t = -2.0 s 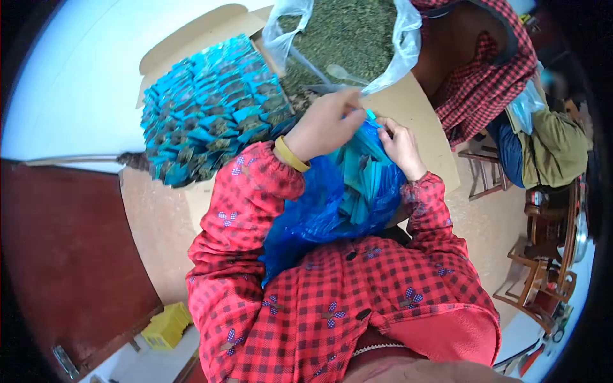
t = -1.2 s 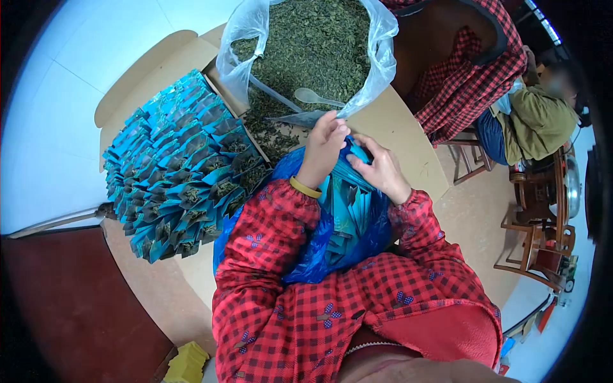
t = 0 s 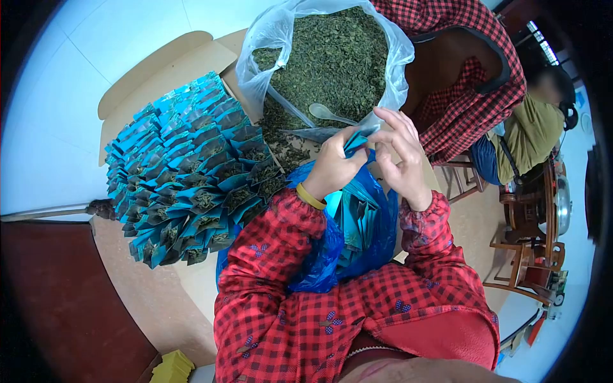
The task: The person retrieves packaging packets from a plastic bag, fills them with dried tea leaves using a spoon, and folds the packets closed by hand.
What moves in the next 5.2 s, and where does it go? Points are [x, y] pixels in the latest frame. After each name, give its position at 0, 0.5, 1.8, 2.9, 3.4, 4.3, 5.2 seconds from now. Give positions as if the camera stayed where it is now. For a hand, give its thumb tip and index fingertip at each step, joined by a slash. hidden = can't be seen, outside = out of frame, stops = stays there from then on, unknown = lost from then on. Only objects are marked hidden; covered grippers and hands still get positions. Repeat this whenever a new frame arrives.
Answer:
teal foil tea packet: [359, 140] [362, 141] [319, 128] [320, 124] [319, 123] [316, 120] [312, 119]
clear plastic spoon: [327, 114] [327, 114] [340, 93] [335, 119] [337, 109] [335, 108] [336, 89]
left hand: [367, 152]/[370, 134] [363, 153]/[358, 119] [336, 131]/[291, 106] [338, 131]/[296, 104] [338, 131]/[296, 104] [329, 128]/[292, 103] [326, 127]/[290, 103]
right hand: [379, 147]/[372, 131] [365, 162]/[368, 152] [353, 96]/[353, 93] [357, 132]/[345, 123] [347, 102]/[344, 105] [357, 114]/[353, 106] [356, 91]/[352, 89]

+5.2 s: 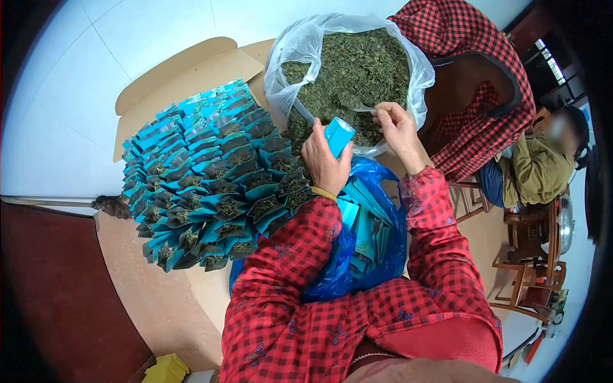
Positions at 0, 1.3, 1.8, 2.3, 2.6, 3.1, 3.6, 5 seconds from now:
clear plastic spoon: [360, 108] [338, 122] [331, 120] [338, 129] [347, 108] [356, 122] [353, 145] [351, 127]
right hand: [379, 111]/[375, 109] [526, 301]/[507, 289] [355, 144]/[353, 138] [350, 129]/[348, 127] [363, 111]/[361, 107] [382, 136]/[376, 126] [377, 165]/[364, 153] [381, 146]/[367, 135]

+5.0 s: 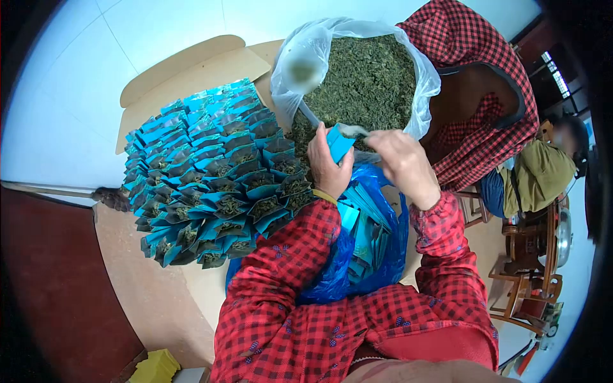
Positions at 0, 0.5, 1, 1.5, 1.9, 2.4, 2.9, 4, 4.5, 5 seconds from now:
teal foil tea packet: [339, 143] [341, 147] [352, 152] [346, 149] [355, 153] [360, 154] [352, 154] [352, 156] [373, 162] [339, 258]
clear plastic spoon: [355, 131] [348, 130] [341, 129] stops
left hand: [349, 149]/[320, 123] [352, 152]/[321, 124] [367, 151]/[334, 123] [343, 145]/[326, 123] [367, 156]/[334, 127] [371, 159]/[335, 128] [364, 159]/[333, 129] [353, 161]/[337, 133] [375, 165]/[366, 145] [323, 264]/[308, 242]
right hand: [385, 152]/[371, 140] [370, 155]/[368, 137] [342, 167]/[342, 141] [346, 163]/[348, 139] [349, 161]/[350, 136] [354, 164]/[354, 142] [368, 157]/[366, 138] [357, 170]/[356, 155] [382, 162]/[379, 151] [527, 351]/[527, 343]

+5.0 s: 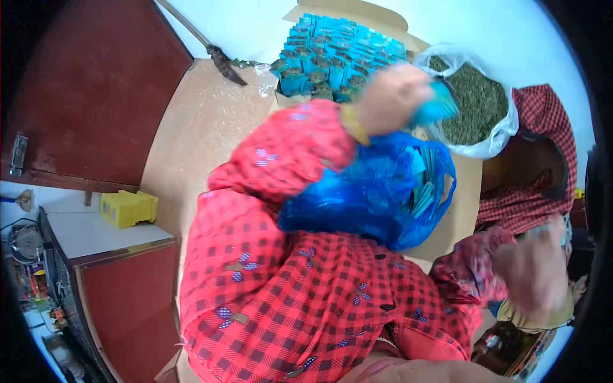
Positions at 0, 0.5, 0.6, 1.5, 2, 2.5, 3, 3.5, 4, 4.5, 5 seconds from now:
teal foil tea packet: [433, 103] [293, 75] [294, 70] hidden hidden hidden hidden hidden hidden hidden hidden
teal foil tea packet: hidden hidden hidden hidden hidden hidden hidden [434, 172] [443, 179] [454, 134] [444, 127]
left hand: [426, 96]/[423, 85] [280, 60]/[284, 59] [281, 57]/[285, 57] [407, 125]/[413, 113] [424, 190]/[424, 179] [422, 186]/[424, 181] [427, 170]/[426, 164] [428, 168]/[425, 163] [444, 169]/[439, 154] [462, 147]/[454, 123] [444, 140]/[445, 110]

